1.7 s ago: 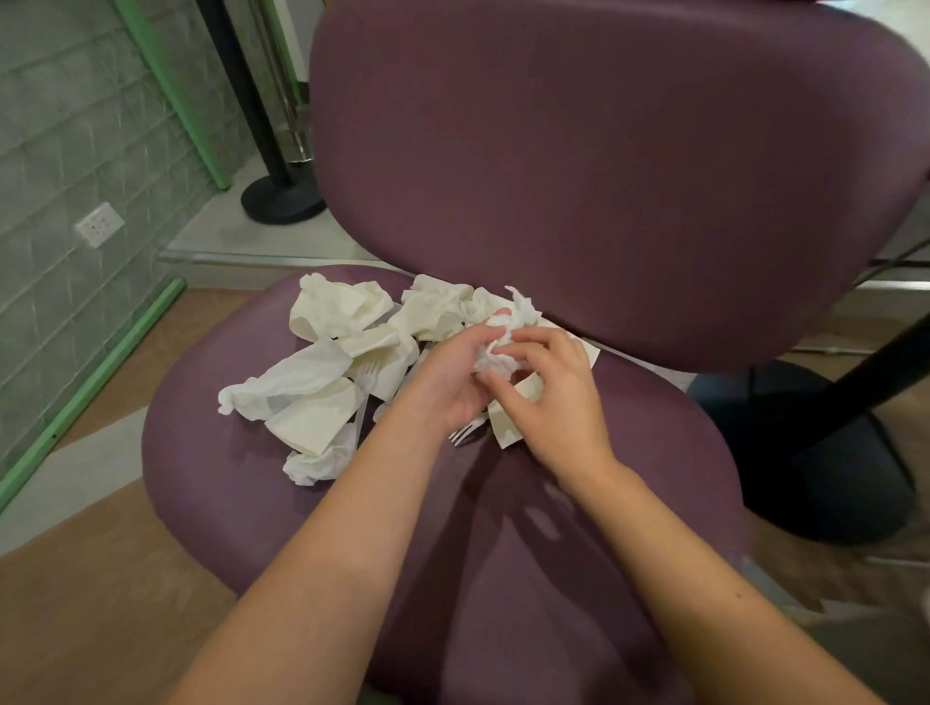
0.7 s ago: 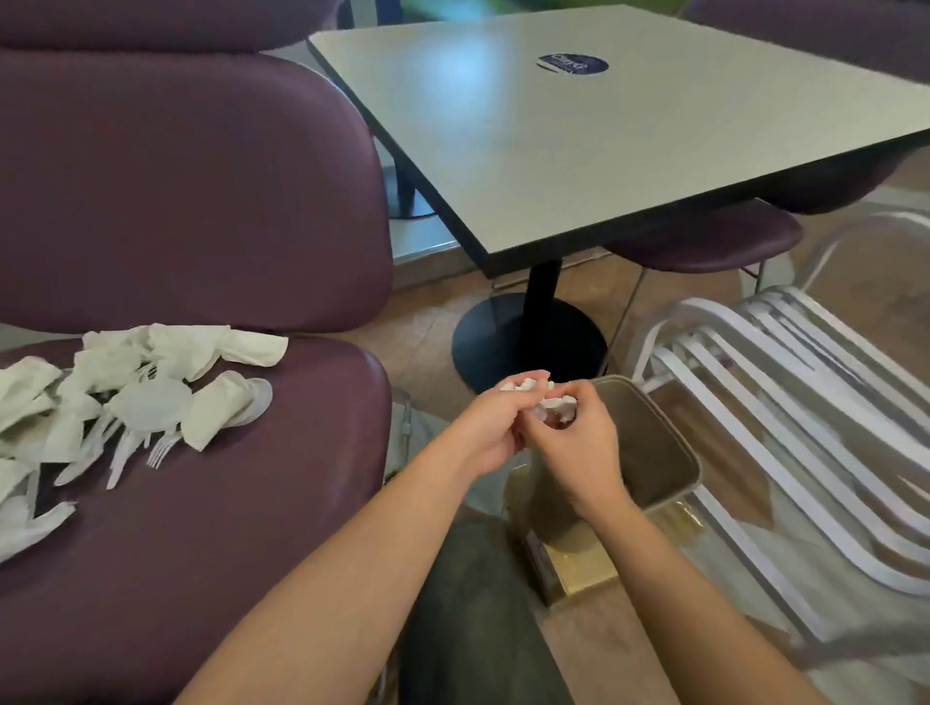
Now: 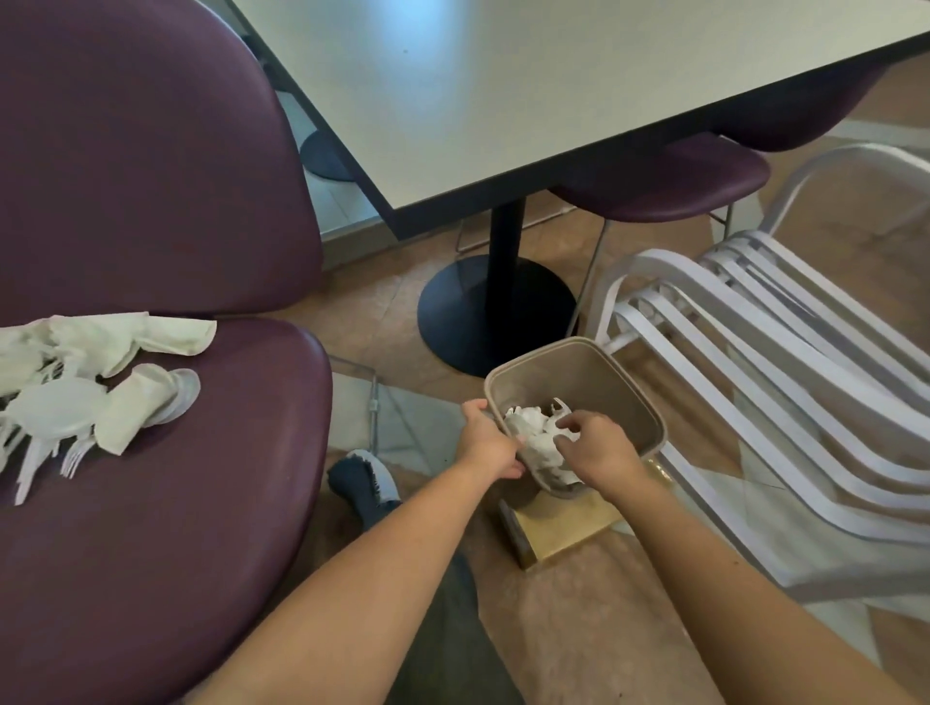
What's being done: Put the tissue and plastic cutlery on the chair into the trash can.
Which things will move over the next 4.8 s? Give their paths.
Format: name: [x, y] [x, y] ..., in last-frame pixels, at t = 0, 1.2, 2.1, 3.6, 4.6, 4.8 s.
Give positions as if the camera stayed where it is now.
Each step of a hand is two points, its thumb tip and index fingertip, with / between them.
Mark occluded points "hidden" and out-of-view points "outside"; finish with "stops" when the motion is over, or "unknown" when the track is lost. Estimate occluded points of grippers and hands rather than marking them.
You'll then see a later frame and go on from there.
crushed paper cup: [134, 407] [155, 393] [81, 373] [569, 410] [574, 420] [574, 420]
round plastic lid: [177, 395] [177, 395] [151, 410] [159, 411] stops
white plastic fork: [78, 452] [78, 452] [78, 452] [78, 452] [78, 452] [109, 406]
left hand: [518, 439]/[486, 404] [144, 433]/[106, 391] [24, 408]/outside [548, 385]/[524, 355] [115, 438]/[130, 420] [77, 444]/[80, 425]
right hand: [558, 436]/[557, 422] [200, 399]/[196, 395] [158, 393]/[177, 392] [570, 416]/[574, 400] [196, 413]/[199, 403] [171, 416]/[184, 401]

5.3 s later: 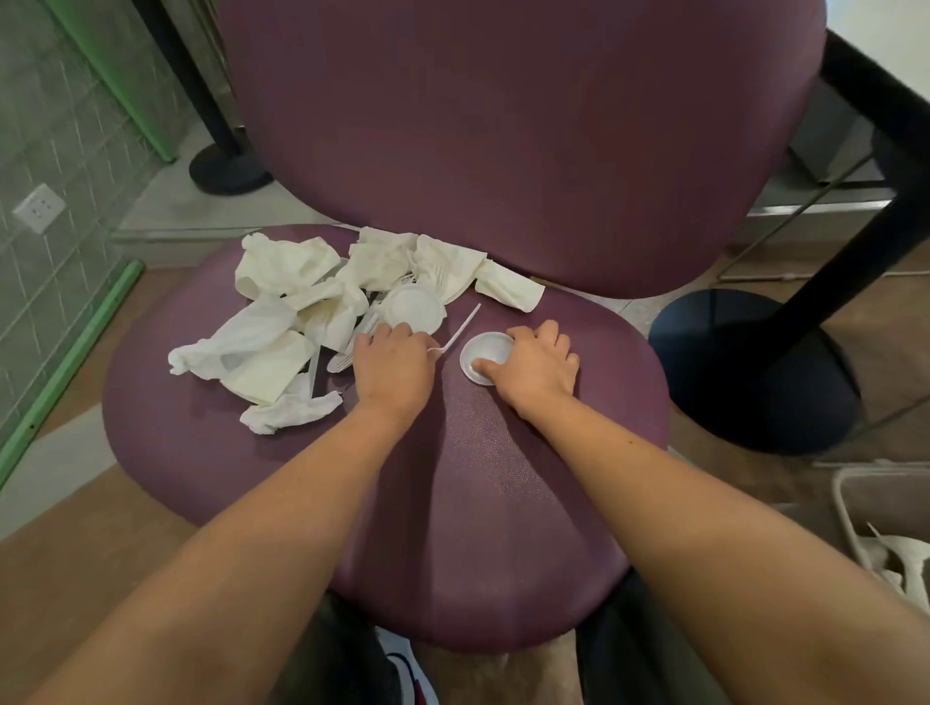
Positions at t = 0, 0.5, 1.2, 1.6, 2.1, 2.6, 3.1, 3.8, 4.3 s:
round plastic lid: [485, 358] [581, 375] outside outside hidden hidden hidden hidden hidden
white plastic fork: [453, 336] [518, 325] [924, 501] hidden hidden hidden hidden hidden hidden
crumpled white tissue wad: [291, 411] [291, 411] [291, 411] [291, 411] [291, 411] [291, 411] [303, 410] [304, 430] [286, 386]
left hand: [435, 341]/[429, 340] [498, 356]/[508, 338] [881, 521]/[888, 513] outside/[896, 523] [816, 445]/[819, 442] [499, 399]/[509, 395] [279, 433]/[260, 422] [290, 422]/[266, 446] [244, 368]/[272, 395]
right hand: [476, 357]/[513, 331] [607, 369]/[609, 347] outside outside [887, 477]/[872, 456] [592, 419]/[579, 407] [361, 440]/[364, 424] [301, 440]/[307, 438] [245, 407]/[268, 374]

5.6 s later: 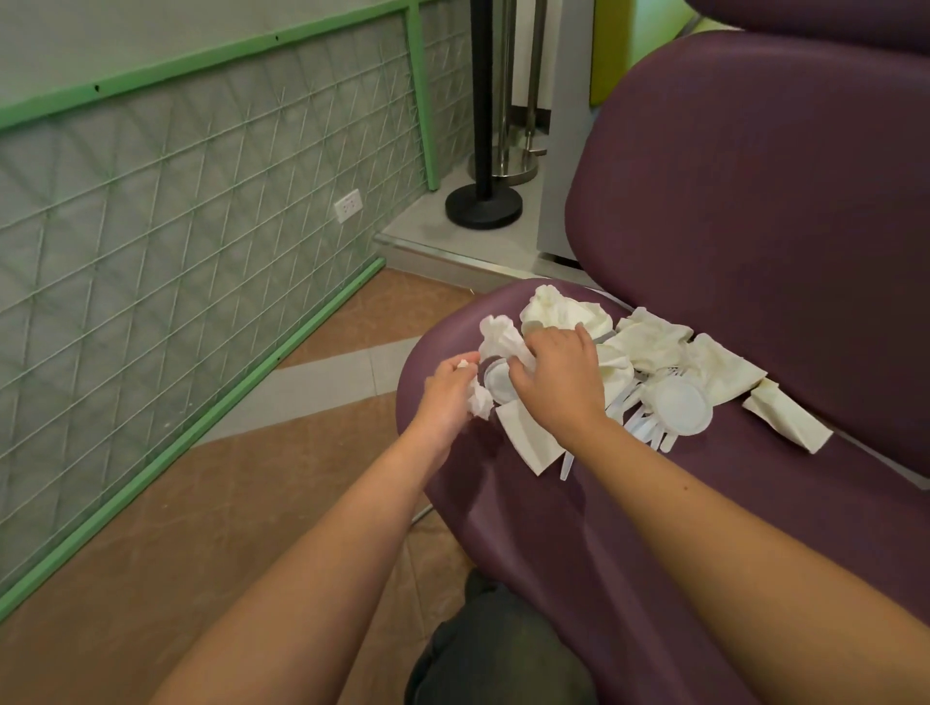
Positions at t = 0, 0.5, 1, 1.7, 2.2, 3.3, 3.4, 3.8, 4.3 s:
crumpled white tissue wad: [478, 397] [523, 401] [569, 424] [571, 395] [523, 335] [573, 336] [586, 333] [651, 353] [617, 306]
long white tissue: [503, 340] [548, 375] [575, 423] hidden hidden hidden hidden hidden hidden
crumpled white tissue: [549, 308] [549, 308] [549, 308] [549, 308] [549, 313] [563, 321] [575, 321] hidden hidden
left hand: [476, 362]/[491, 352] [542, 371]/[542, 382] [575, 397]/[576, 393] [591, 354]/[591, 380] [510, 333]/[535, 308] [584, 309]/[595, 294] [595, 304]/[602, 302] [665, 321]/[680, 346] [634, 299]/[631, 301]
right hand: [516, 356]/[527, 359] [539, 399]/[531, 379] [591, 421]/[577, 393] [573, 374]/[579, 375] [585, 332]/[569, 307] [595, 335]/[588, 325] [598, 344]/[595, 326] [665, 339]/[677, 326] [700, 333]/[681, 320]

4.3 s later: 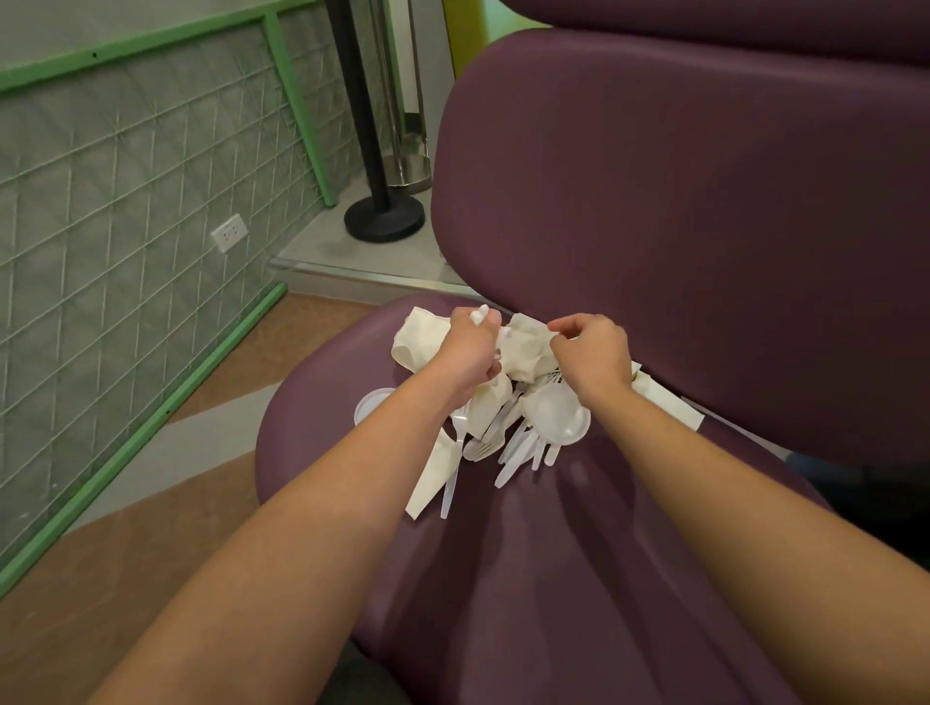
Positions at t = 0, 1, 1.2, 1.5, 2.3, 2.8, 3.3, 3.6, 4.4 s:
crumpled white tissue wad: [482, 320] [562, 356] [642, 399] [830, 505] outside outside outside stops
left hand: [492, 312]/[492, 313] [563, 332]/[593, 354] [662, 372]/[689, 410] outside/[914, 546] outside outside outside [834, 547]/[835, 517] [584, 438]/[555, 373]
right hand: [565, 337]/[547, 326] [559, 373]/[570, 350] [645, 419]/[664, 392] outside outside outside outside outside [674, 445]/[675, 414]

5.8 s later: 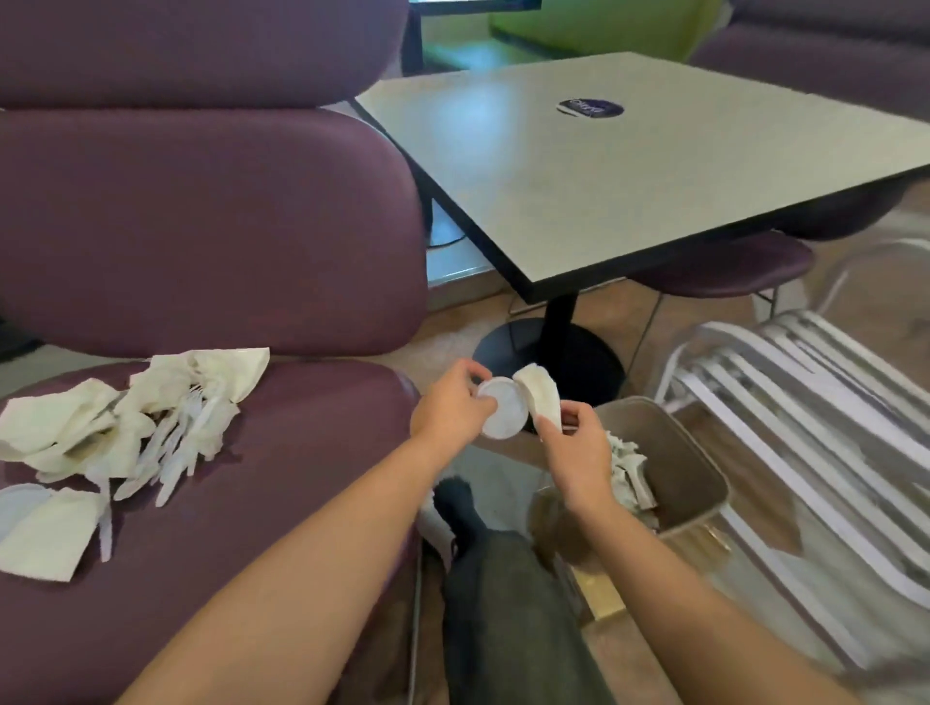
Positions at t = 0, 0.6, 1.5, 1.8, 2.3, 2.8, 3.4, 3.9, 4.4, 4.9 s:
round plastic lid: [501, 407] [618, 475] [606, 487] [606, 487] [606, 487] [606, 487] [606, 487] [606, 487] hidden hidden
folded paper cup: [541, 395] [659, 480] [658, 497] stops
white plastic knife: [182, 458] [182, 458] [182, 458] [182, 458] [182, 458] [170, 417] [440, 394] [614, 422] hidden hidden
small tissue scrap: hidden hidden hidden hidden [197, 454] [262, 438] [481, 408] [647, 457] hidden hidden
left hand: [489, 400]/[489, 377] [639, 441]/[607, 415] [283, 423]/[288, 416] [165, 473]/[175, 445] [173, 456]/[164, 445] [185, 453]/[181, 447] [442, 414]/[443, 383] [612, 459]/[608, 438] [578, 422]/[578, 416] [342, 401]/[346, 398]
right hand: [542, 414]/[551, 404] [653, 470]/[661, 457] [351, 423]/[350, 408] [252, 450]/[249, 432] [185, 466]/[193, 439] [271, 438]/[254, 433] [484, 402]/[486, 396] [647, 460]/[642, 455] [611, 447]/[603, 432] [396, 417]/[386, 410]

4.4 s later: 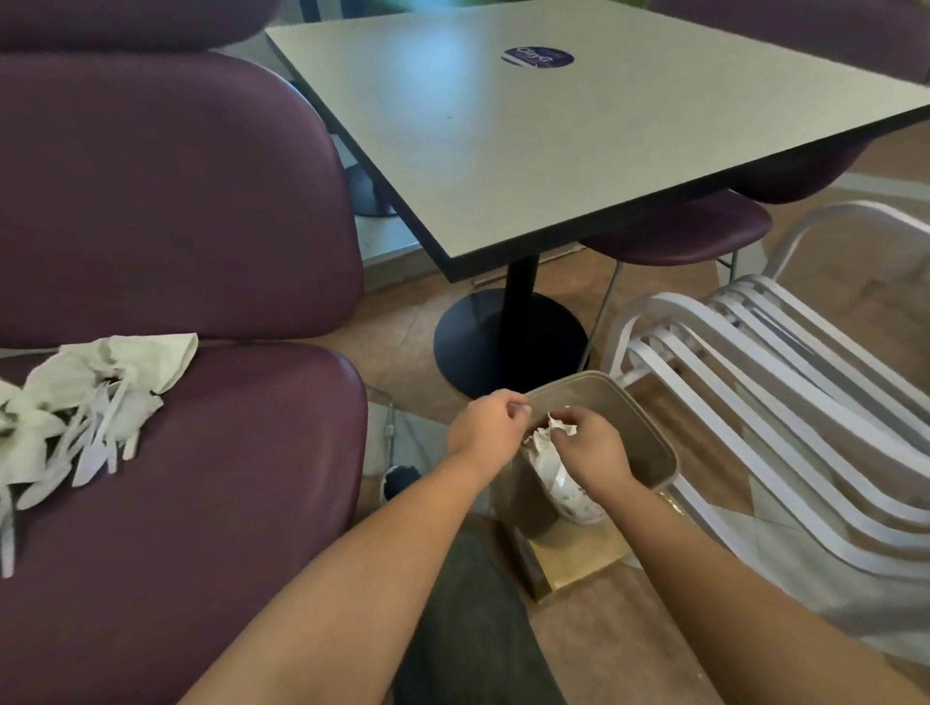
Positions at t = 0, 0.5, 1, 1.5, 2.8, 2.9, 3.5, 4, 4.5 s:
white plastic fork: [80, 429] [80, 429] [80, 429] [85, 420] [327, 394] [391, 396] [574, 410] hidden hidden
white plastic spoon: [97, 443] [97, 443] [97, 443] [101, 426] [390, 391] [446, 394] [601, 417] hidden hidden
left hand: [526, 403]/[527, 396] [264, 392]/[271, 388] [51, 453]/[63, 443] [34, 454]/[36, 445] [342, 399]/[333, 386] [398, 405]/[392, 388] [573, 436]/[573, 428] [514, 399]/[516, 390] [253, 406]/[261, 396]
right hand: [559, 427]/[553, 411] [327, 407]/[318, 399] [159, 433]/[151, 435] [136, 429]/[95, 412] [389, 414]/[397, 406] [446, 418]/[453, 406] [598, 439]/[605, 430] [538, 420]/[537, 401] [304, 420]/[298, 407]

